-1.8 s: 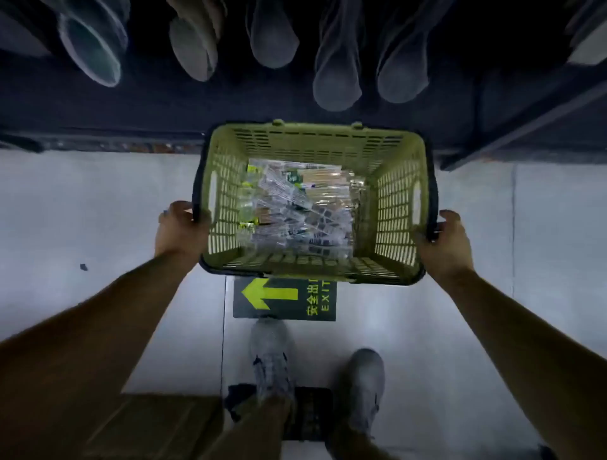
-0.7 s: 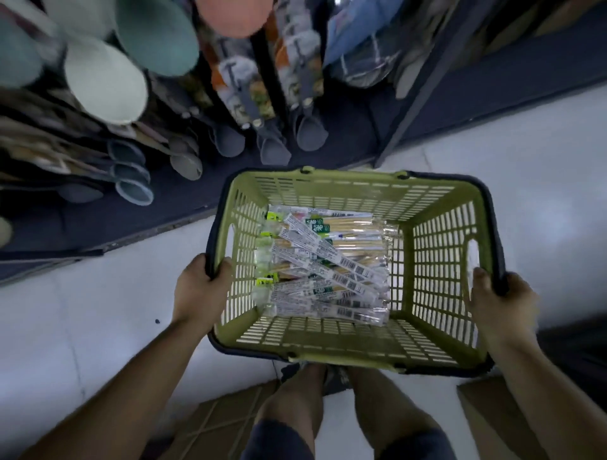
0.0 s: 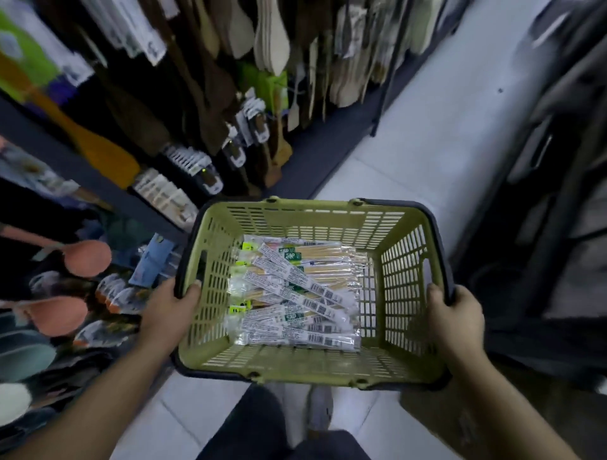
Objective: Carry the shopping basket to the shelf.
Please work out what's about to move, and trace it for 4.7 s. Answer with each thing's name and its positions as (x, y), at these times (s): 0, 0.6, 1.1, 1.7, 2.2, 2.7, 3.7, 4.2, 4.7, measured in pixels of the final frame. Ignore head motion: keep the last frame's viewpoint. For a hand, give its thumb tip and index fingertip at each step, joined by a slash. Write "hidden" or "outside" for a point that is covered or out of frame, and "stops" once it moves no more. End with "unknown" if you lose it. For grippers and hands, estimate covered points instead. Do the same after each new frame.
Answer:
green shopping basket: (313, 292) (404, 164) (484, 73) outside outside outside outside outside outside
left hand: (196, 281)/(194, 297) (325, 103)/(322, 111) (418, 11)/(415, 18) outside outside outside outside outside outside
right hand: (435, 284)/(432, 294) (521, 172)/(512, 183) outside/(597, 69) outside outside outside outside outside outside

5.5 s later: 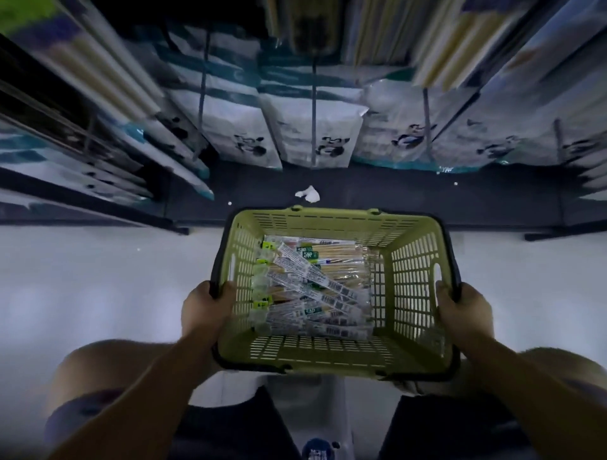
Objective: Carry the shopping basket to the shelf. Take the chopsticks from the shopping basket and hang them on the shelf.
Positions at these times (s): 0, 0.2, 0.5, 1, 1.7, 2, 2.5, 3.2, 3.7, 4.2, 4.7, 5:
green shopping basket: (336, 292) (322, 281) (313, 275) (309, 273) (319, 271) (319, 271) (314, 276) stops
bundle of chopstick packs: hidden hidden hidden hidden (281, 263) (284, 265) (256, 233) (238, 252) (216, 265) (224, 276) (232, 275) (224, 272)
small bunch of chopstick packs: hidden hidden hidden hidden hidden hidden hidden hidden hidden (286, 285) (239, 242) (230, 275)
left hand: (228, 282)/(224, 297) (228, 273)/(224, 286) (227, 274)/(223, 285) (224, 270)/(225, 280) (227, 268)/(226, 276) (227, 268)/(226, 279) (236, 259)/(225, 256) (249, 253)/(254, 251) (216, 254)/(219, 257) (228, 265)/(229, 271) (248, 264)/(249, 257) (226, 260)/(232, 260)
right hand: (440, 283)/(443, 304) (406, 274)/(409, 289) (389, 271)/(392, 283) (366, 269)/(385, 262) (290, 282)/(299, 258) (294, 275)/(298, 263) (273, 255)/(278, 254) (263, 285)/(271, 266) (293, 294)/(298, 285) (300, 290)/(301, 281) (248, 266)/(248, 257) (241, 276)/(239, 276)

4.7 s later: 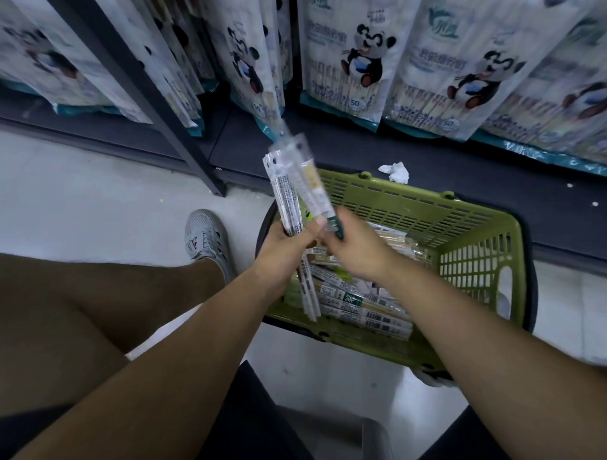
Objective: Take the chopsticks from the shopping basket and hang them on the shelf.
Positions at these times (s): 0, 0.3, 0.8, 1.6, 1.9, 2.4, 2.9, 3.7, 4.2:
bundle of chopstick packs: (293, 232) (276, 231) (276, 231) (276, 230) (288, 234) (273, 231) stops
small bunch of chopstick packs: (313, 190) (285, 236) hidden hidden hidden hidden hidden hidden hidden
small bunch of chopstick packs: hidden hidden hidden (337, 250) (328, 210) (284, 240) hidden hidden hidden
left hand: (325, 217)/(320, 216) (285, 213)/(290, 218) (288, 212)/(284, 218) (287, 211)/(285, 218) (305, 214)/(303, 219) (283, 211)/(283, 213) stops
right hand: (317, 227)/(317, 217) (304, 237)/(298, 239) (350, 269)/(353, 231) (352, 258)/(360, 259) (332, 235)/(338, 238) (333, 228)/(326, 231) (366, 238)/(357, 225) (356, 252)/(356, 248) (347, 286)/(350, 277)

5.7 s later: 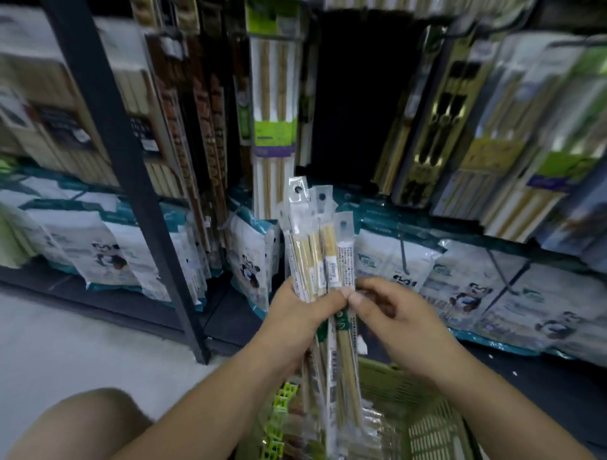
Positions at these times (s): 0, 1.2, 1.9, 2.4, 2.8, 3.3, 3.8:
bundle of chopstick packs: (325, 304) (253, 170) (259, 177) (275, 187) (245, 172) (242, 173) (243, 167)
clear chopstick pack: hidden (304, 130) (308, 118) (303, 63) (303, 63) hidden hidden
clear chopstick pack: hidden hidden hidden (291, 173) (314, 139) (298, 144) (295, 94)
left hand: (351, 292)/(345, 279) (284, 160)/(265, 140) (286, 173)/(264, 156) (304, 183)/(287, 153) (273, 158)/(261, 145) (272, 161)/(257, 149) (274, 159)/(271, 142)
right hand: (354, 296)/(345, 290) (316, 21)/(308, 56) (316, 51)/(318, 71) (280, 98)/(277, 109) (313, 19)/(290, 31) (318, 28)/(307, 62) (266, 92)/(265, 109)

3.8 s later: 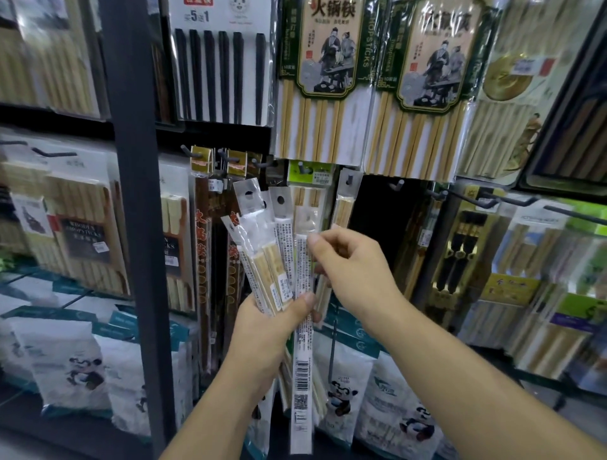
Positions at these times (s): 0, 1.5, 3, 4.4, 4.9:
bundle of chopstick packs: (280, 302) (277, 313) (270, 316) (274, 317) (282, 320)
clear chopstick pack: (303, 327) (343, 280) hidden hidden hidden
clear chopstick pack: hidden hidden hidden (290, 281) (324, 279)
left hand: (313, 296)/(308, 276) (291, 293)/(290, 294) (287, 299)/(297, 298) (294, 300)/(297, 302) (310, 293)/(307, 290)
right hand: (309, 234)/(306, 247) (358, 187)/(358, 219) (355, 189)/(349, 210) (346, 209)/(348, 234) (341, 207)/(337, 224)

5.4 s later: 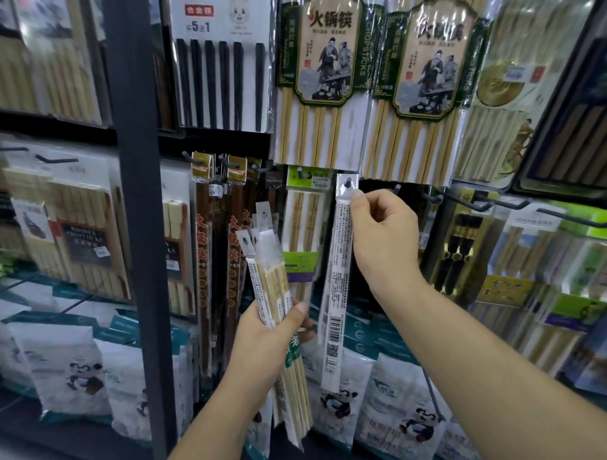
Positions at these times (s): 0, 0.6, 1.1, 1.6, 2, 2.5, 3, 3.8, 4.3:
clear chopstick pack: (339, 283) (335, 254) (337, 240) hidden hidden hidden hidden hidden hidden
clear chopstick pack: hidden hidden (311, 349) (338, 281) (336, 284) (338, 271) (334, 251) stops
clear chopstick pack: hidden hidden hidden hidden hidden hidden hidden (312, 331) (342, 288)
left hand: (299, 305)/(297, 303) (308, 294)/(306, 314) (311, 302)/(313, 295) (292, 297)/(294, 294) (300, 302)/(297, 297) (299, 303)/(297, 299) (309, 300)/(307, 303) (299, 292)/(303, 282) (291, 296)/(290, 293)
right hand: (358, 191)/(354, 218) (346, 220)/(348, 241) (307, 257)/(303, 268) (355, 193)/(348, 214) (358, 191)/(352, 216) (355, 195)/(350, 219) (320, 258)/(325, 259) (314, 279)/(324, 270) (355, 197)/(344, 218)

